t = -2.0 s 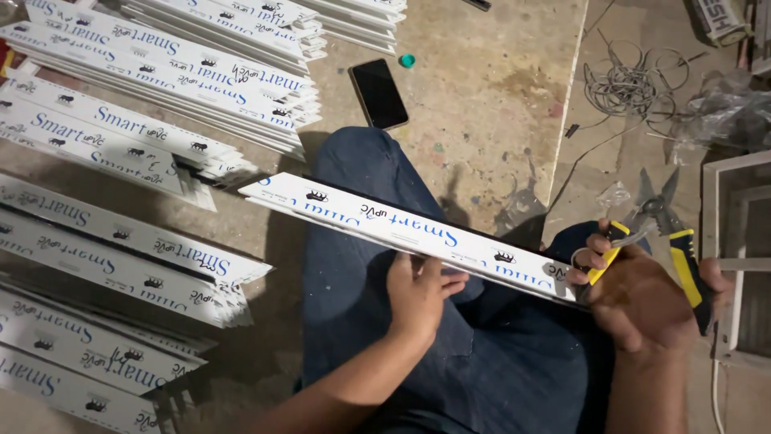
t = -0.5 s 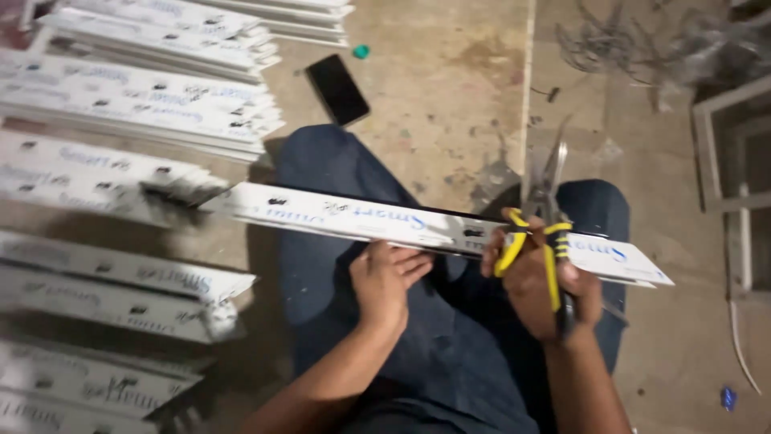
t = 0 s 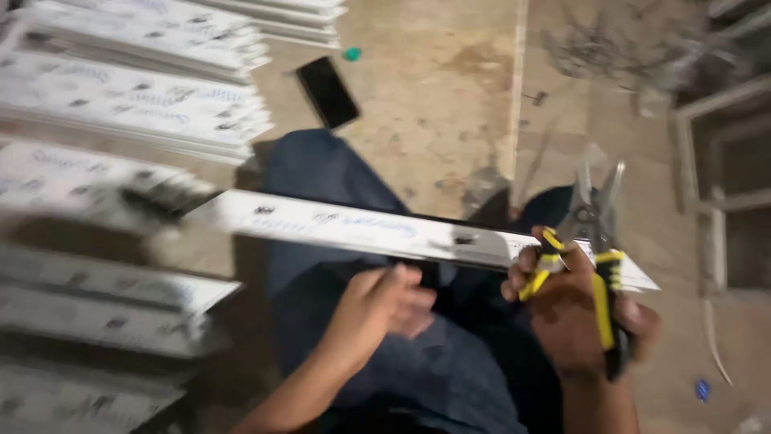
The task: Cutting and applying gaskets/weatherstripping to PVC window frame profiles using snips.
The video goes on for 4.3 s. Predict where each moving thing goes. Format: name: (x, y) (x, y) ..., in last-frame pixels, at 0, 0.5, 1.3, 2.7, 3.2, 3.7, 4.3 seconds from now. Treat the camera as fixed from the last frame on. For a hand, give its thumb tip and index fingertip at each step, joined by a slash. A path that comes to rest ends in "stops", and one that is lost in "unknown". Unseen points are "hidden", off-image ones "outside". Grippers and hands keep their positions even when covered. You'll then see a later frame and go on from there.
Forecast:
white mitred PVC profile: (422, 237) (474, 99) (361, 245) (394, 248) (376, 250) stops
yellow and black snips: (588, 247) outside outside (480, 387) stops
grey weatherstrip: (685, 342) outside (681, 317) (606, 307) (612, 320) (608, 317) (605, 316)
left hand: (399, 269)/(411, 268) (445, 141)/(443, 80) (398, 255)/(415, 250) (575, 278)/(575, 285) (536, 305)/(545, 245) stops
right hand: (631, 307)/(545, 243) outside outside/(739, 312) (631, 338)/(628, 322) (620, 312)/(611, 306) (609, 303)/(600, 303) (605, 301)/(598, 306)

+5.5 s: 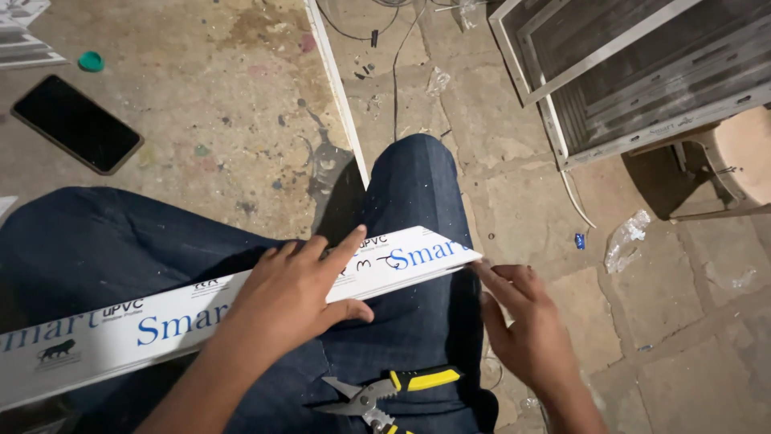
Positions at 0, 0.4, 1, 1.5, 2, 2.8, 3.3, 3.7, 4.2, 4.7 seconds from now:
white mitred PVC profile: (199, 316) (212, 307) (210, 308) (202, 314) (228, 308) (243, 299) (250, 296) (247, 299) (213, 297) (320, 258)
yellow and black snips: (383, 398) (383, 398) (383, 398) (383, 398) (383, 398) (383, 398) (383, 398) (383, 398) (434, 392) (532, 297)
grey weatherstrip: (464, 268) (454, 250) (436, 257) (437, 260) (394, 278) (376, 280) (356, 288) (352, 289) (428, 253) (487, 232)
left hand: (371, 315)/(360, 225) (390, 303)/(375, 210) (373, 331)/(375, 212) (382, 330)/(374, 215) (385, 257)/(386, 229) (389, 258)/(388, 228) (394, 256)/(391, 225) (393, 263)/(390, 229) (448, 238)/(436, 201) (496, 229)/(494, 229)
right hand: (488, 295)/(479, 261) (445, 303)/(424, 257) (422, 318)/(408, 275) (434, 316)/(416, 270) (436, 317)/(417, 269) (391, 343)/(376, 301) (364, 359)/(355, 318) (366, 366)/(347, 315) (486, 403)/(479, 361) (551, 305)/(515, 295)

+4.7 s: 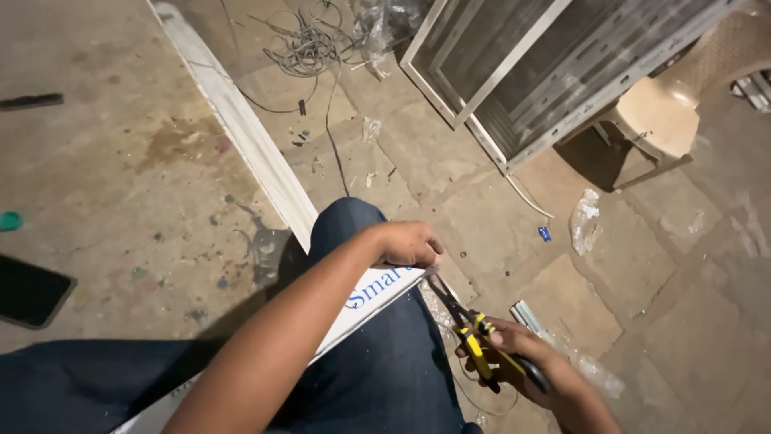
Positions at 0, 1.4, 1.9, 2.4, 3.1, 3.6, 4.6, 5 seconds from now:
white mitred PVC profile: (271, 350) (273, 351) (275, 351) (273, 350) (267, 352) outside outside outside
yellow and black snips: (476, 332) (465, 323) (480, 346) (463, 324) (487, 351) (449, 392) outside outside
grey weatherstrip: (431, 268) (436, 263) (436, 266) (436, 261) (431, 242) (372, 415) outside outside
left hand: (437, 264)/(438, 262) (439, 262)/(447, 245) (438, 263)/(450, 259) (438, 263)/(449, 259) (459, 226)/(465, 228) (350, 417)/(371, 401) outside outside
right hand: (498, 333)/(468, 328) (470, 325)/(460, 326) (498, 345)/(475, 341) (472, 319)/(452, 318) (500, 358)/(475, 351) unknown

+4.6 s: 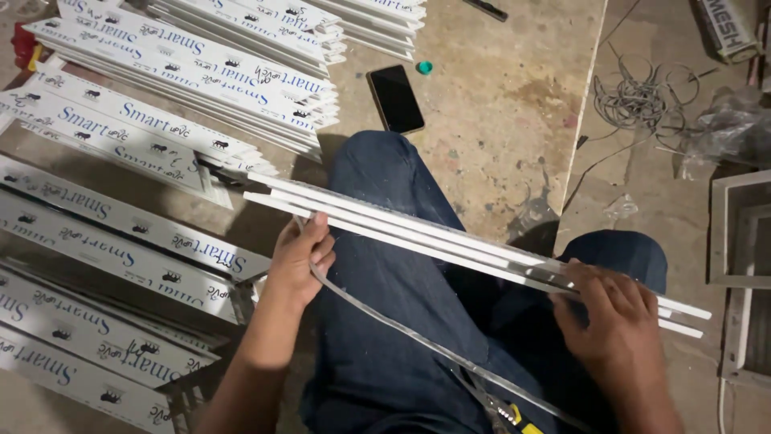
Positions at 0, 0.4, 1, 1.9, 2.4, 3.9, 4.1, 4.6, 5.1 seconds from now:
white mitred PVC profile: (470, 251) (474, 245) (440, 228) (490, 255) (481, 249) (449, 231) (436, 241) (496, 237) (519, 237)
grey weatherstrip: (416, 338) (415, 324) (401, 337) (413, 342) (410, 336) (388, 339) (386, 360) (536, 317) (532, 315)
left hand: (322, 217)/(316, 224) (327, 209)/(324, 215) (311, 208)/(310, 216) (326, 215)/(323, 216) (327, 213)/(324, 215) (301, 207)/(309, 201) (291, 235)/(296, 232) (586, 250)/(587, 253) (575, 247)/(575, 260)
right hand: (556, 296)/(570, 273) (557, 291)/(558, 274) (560, 296)/(549, 267) (552, 297)/(542, 279) (548, 296)/(539, 278) (558, 278)/(573, 264) (562, 300)/(581, 291) (545, 325)/(557, 300) (558, 328)/(574, 303)

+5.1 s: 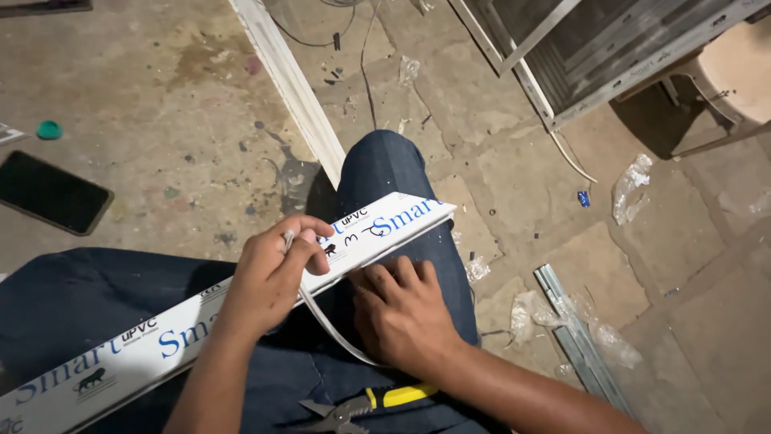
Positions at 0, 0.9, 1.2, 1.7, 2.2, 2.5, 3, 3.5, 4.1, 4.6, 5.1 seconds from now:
white mitred PVC profile: (193, 323) (225, 308) (229, 303) (339, 258) (270, 289) (250, 307) (245, 320) (238, 314) (248, 314) (252, 303) (257, 307)
yellow and black snips: (359, 407) (359, 407) (367, 404) (374, 373) (389, 346) (396, 355) (479, 377) (476, 368) (483, 396) (467, 361) (482, 349)
grey weatherstrip: (325, 325) (462, 265) (419, 266) (435, 246) (432, 244) (442, 246) (439, 242) (433, 237) stops
left hand: (310, 232)/(328, 235) (473, 179)/(488, 206) (443, 189)/(431, 199) (479, 195)/(457, 194) (477, 204)/(464, 200) (479, 205)/(467, 201) (472, 205)/(462, 199) (470, 203)/(461, 198) (466, 204)/(458, 197) stops
right hand: (360, 309)/(354, 276) (457, 336)/(454, 313) (437, 414)/(415, 377) (418, 427)/(399, 406) (420, 387)/(410, 319) (434, 417)/(430, 318) outside/(523, 355) outside/(523, 352) (510, 390)/(531, 389) (484, 393)/(477, 327) (472, 376)/(477, 316)

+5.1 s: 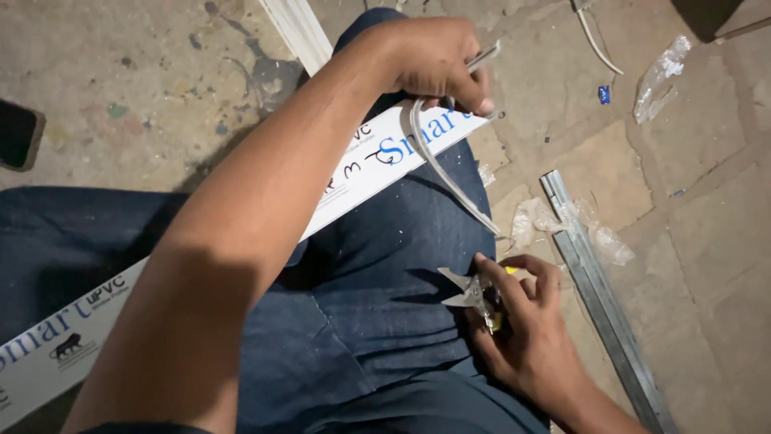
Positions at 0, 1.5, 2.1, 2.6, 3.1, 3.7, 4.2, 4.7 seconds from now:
white mitred PVC profile: (223, 247) (284, 189) (331, 177) (341, 158) (339, 157) (341, 156) (338, 154) (337, 151)
yellow and black snips: (488, 299) (508, 326) (545, 195) (530, 175) (522, 171) (523, 174) (561, 166) (542, 166)
grey weatherstrip: (434, 163) (441, 165) (439, 162) (445, 145) (446, 148) (448, 148) (443, 153) (447, 143)
left hand: (482, 114)/(474, 106) (492, 107)/(475, 105) (488, 113)/(458, 115) (492, 123)/(459, 121) (492, 125)/(462, 124) (492, 126)/(463, 114) (506, 98)/(467, 110) (505, 106)/(468, 104)
right hand: (472, 319)/(484, 257) (479, 331)/(445, 295) (542, 215)/(504, 209) (520, 188)/(504, 191) (505, 183)/(505, 192) (505, 185)/(509, 194) (541, 165)/(513, 173) (527, 162)/(498, 169)

